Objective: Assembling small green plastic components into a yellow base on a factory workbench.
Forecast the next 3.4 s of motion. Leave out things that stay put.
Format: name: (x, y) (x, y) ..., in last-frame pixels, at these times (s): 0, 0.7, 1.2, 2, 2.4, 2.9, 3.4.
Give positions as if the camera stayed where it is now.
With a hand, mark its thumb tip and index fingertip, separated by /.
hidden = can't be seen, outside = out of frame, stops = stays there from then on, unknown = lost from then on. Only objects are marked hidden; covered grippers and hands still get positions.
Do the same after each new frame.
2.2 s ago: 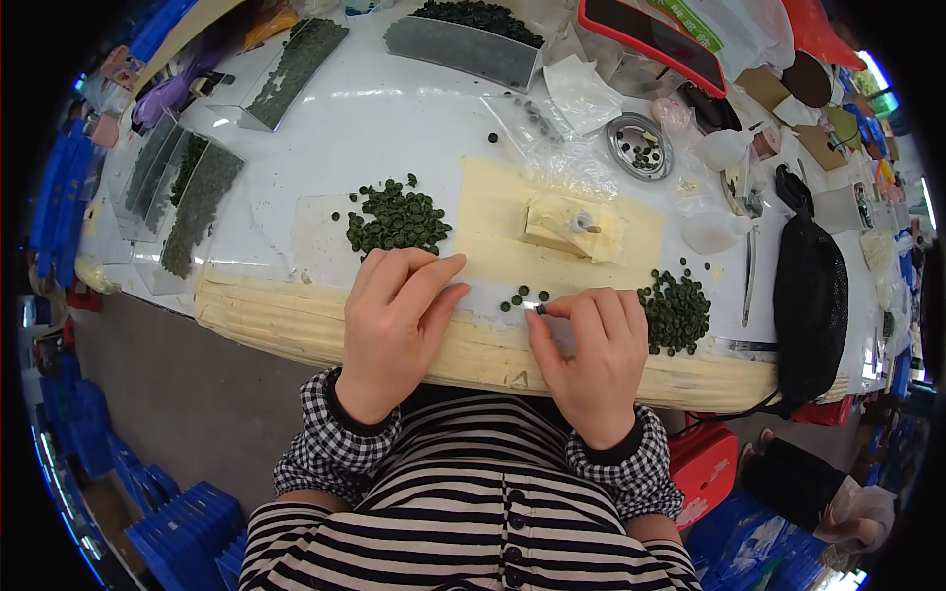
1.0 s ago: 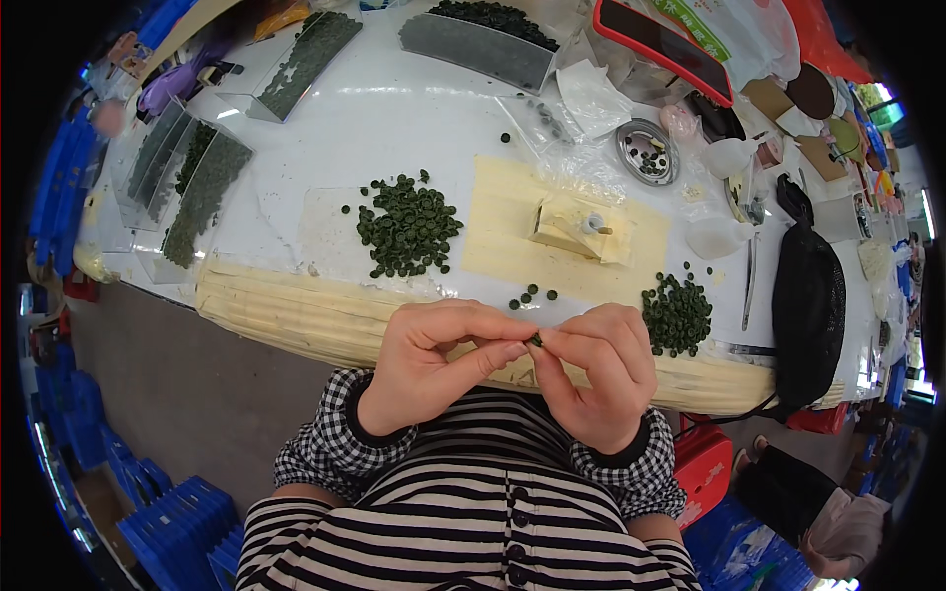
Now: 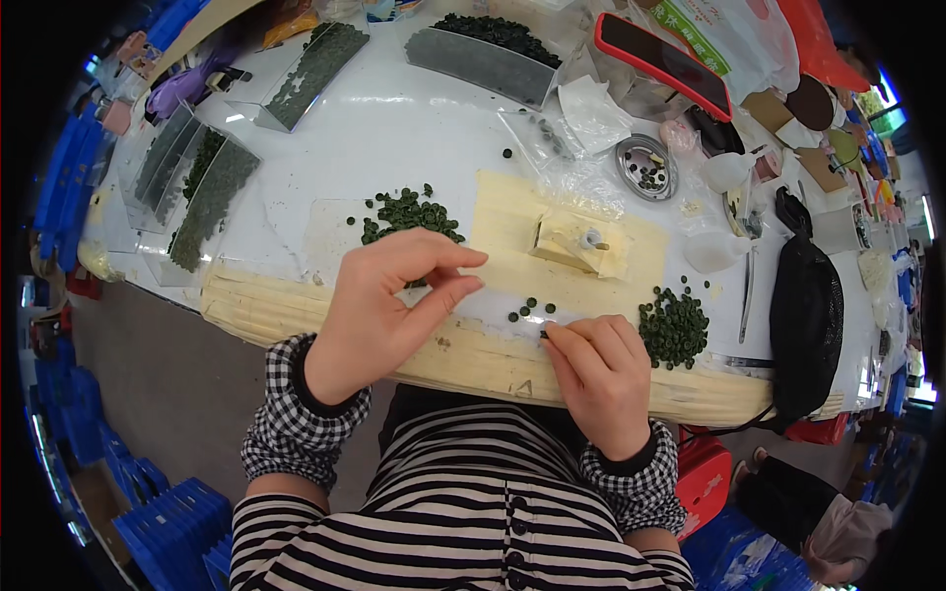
dark green round button: (521, 280) (502, 179) (515, 287) (518, 297) (514, 303) stops
left hand: (466, 286)/(481, 257) (495, 190)/(500, 174) (501, 307)/(496, 254) (506, 316)/(496, 267) (509, 319)/(493, 247) (511, 315)/(490, 239) (511, 317)/(486, 241)
right hand: (555, 346)/(559, 330) (578, 349)/(586, 330) stops

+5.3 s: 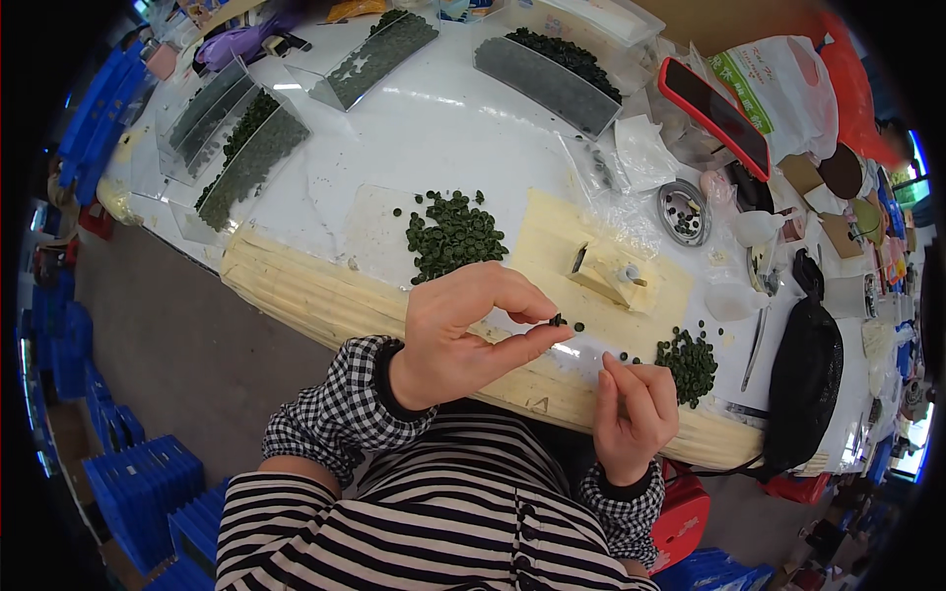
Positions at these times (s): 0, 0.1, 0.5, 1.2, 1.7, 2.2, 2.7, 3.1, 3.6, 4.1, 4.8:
dark green round button: (556, 321) (556, 321) (557, 339) (576, 331) (587, 325) (564, 321) (568, 334) (568, 338) (566, 344) (568, 345) hidden
left hand: (553, 334)/(543, 312) (551, 336)/(541, 313) (557, 359)/(546, 332) (540, 325)/(555, 302) (577, 341)/(587, 322) (546, 330)/(570, 303) (550, 342)/(578, 312) (548, 346)/(579, 314) (550, 353)/(574, 273) (550, 350)/(572, 283) (512, 328)/(524, 312)

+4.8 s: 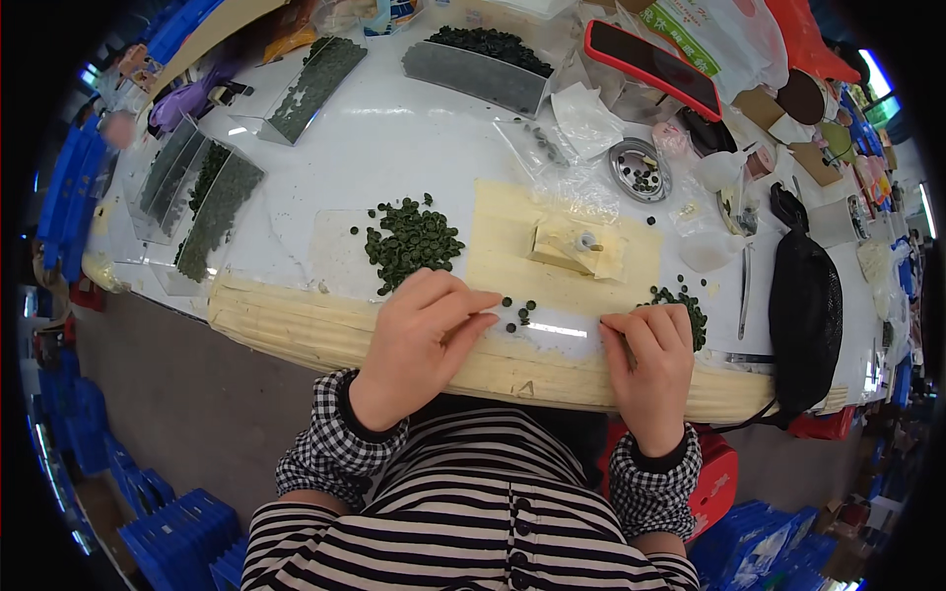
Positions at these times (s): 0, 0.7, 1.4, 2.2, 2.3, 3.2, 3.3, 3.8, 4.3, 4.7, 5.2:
dark green button cap: hidden hidden hidden (582, 320) (582, 315) (557, 309) stops
left hand: (484, 319)/(491, 302) (445, 294)/(439, 285) (441, 298)/(443, 282) (535, 326)/(546, 299) (539, 321)/(552, 290) (535, 327)/(546, 300) (534, 325)/(547, 303) stops
right hand: (614, 330)/(618, 322) (607, 339)/(612, 330) (599, 341)/(603, 326) (581, 333)/(580, 315) (586, 327)/(580, 310) (561, 320)/(567, 308) (561, 319)/(567, 304) (557, 328)/(558, 307) (561, 329)/(565, 305) (559, 331)/(559, 300) (556, 339)/(555, 306)

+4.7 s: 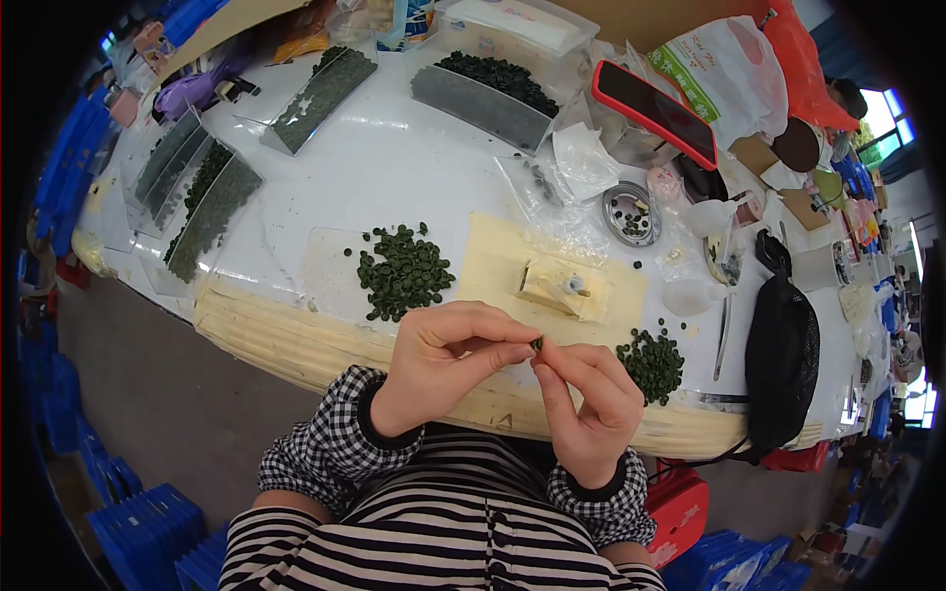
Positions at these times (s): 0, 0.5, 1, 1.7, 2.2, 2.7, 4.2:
dark green button cap: (537, 344) (536, 348) (536, 348) (536, 355) (535, 354) (535, 350) (507, 316)
left hand: (518, 353)/(533, 334) (516, 355)/(535, 338) (517, 356)/(530, 337) (518, 362)/(531, 348) (519, 363)/(530, 346) (516, 357)/(529, 341) (483, 317)/(504, 306)
right hand: (541, 368)/(544, 339) (537, 375)/(539, 345) (540, 373)/(543, 344) (539, 379)/(539, 356) (541, 381)/(540, 354) (537, 378)/(541, 345) (588, 303)/(598, 276)

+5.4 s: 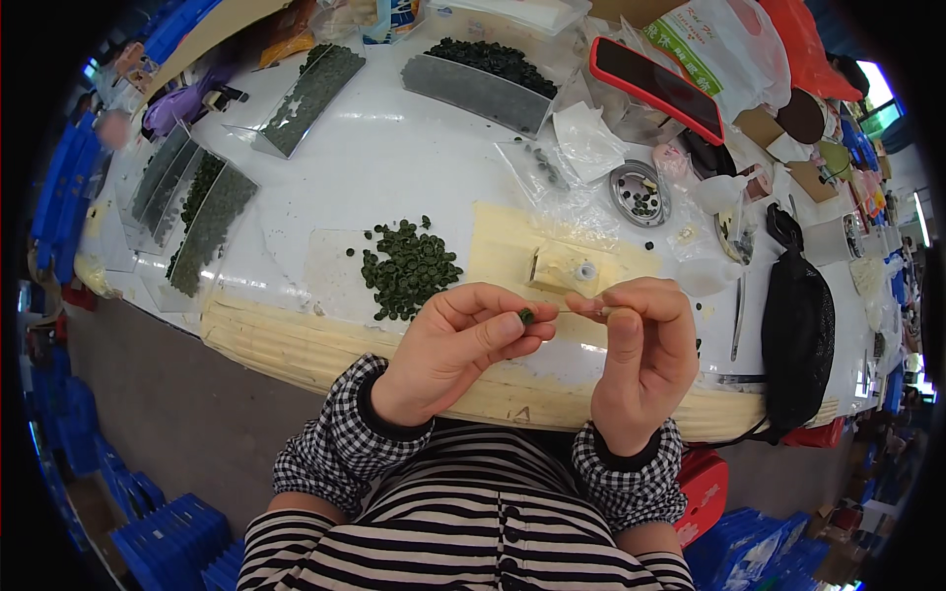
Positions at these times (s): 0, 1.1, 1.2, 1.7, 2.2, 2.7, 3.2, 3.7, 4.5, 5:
dark green button cap: (526, 316) (533, 318) (534, 320) (535, 326) stops
thin brown stick: (600, 310) (602, 274) stops
left hand: (507, 316)/(527, 308) (516, 332)/(530, 306) (516, 332)/(530, 306) (516, 334)/(532, 312) (519, 334)/(530, 314) (518, 337)/(531, 315) (517, 336)/(529, 317) (520, 337)/(532, 318) stops
right hand: (602, 308)/(608, 296) (540, 356)/(540, 317) (539, 357)/(539, 318) (540, 363)/(538, 328) (541, 365)/(542, 324) unknown

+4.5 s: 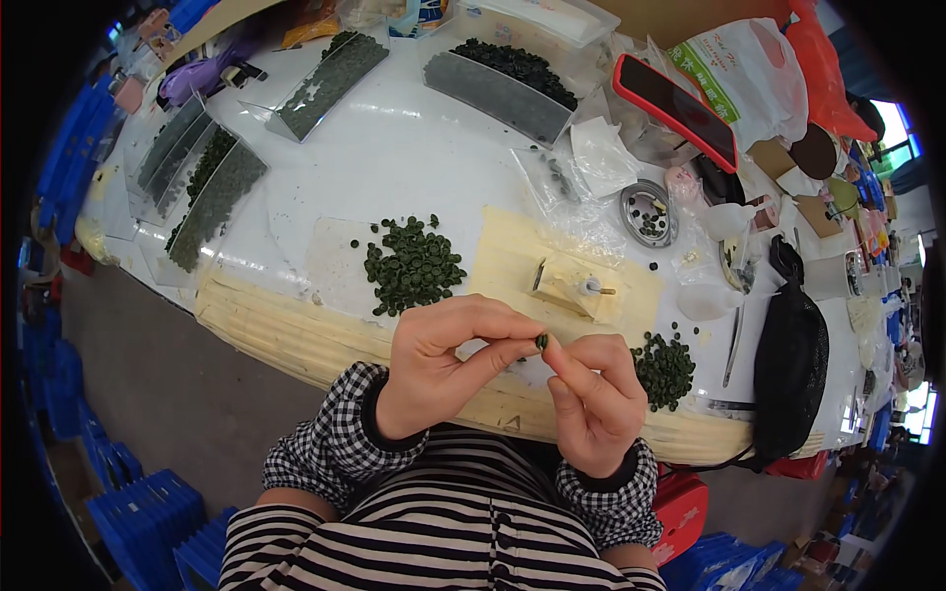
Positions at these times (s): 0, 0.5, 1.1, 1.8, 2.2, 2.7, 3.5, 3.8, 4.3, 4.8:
small green button base: hidden hidden hidden hidden hidden hidden hidden (480, 338) (494, 301) (520, 315)
left hand: (522, 346)/(536, 325) (524, 349)/(535, 330) (522, 347)/(535, 328) (524, 350)/(537, 332) (477, 364)/(494, 348) (425, 313)/(425, 304) (447, 300)/(446, 287) (495, 351)/(497, 315) (492, 294)/(514, 282) (498, 308)/(530, 293)
right hand: (540, 377)/(545, 340) (539, 377)/(542, 343) (538, 374)/(542, 341) (578, 366)/(584, 333) (611, 384)/(619, 367) (596, 384)/(603, 381) (583, 389)/(588, 385) (572, 390)/(575, 373) (571, 358)/(570, 334) (569, 366)/(570, 344)

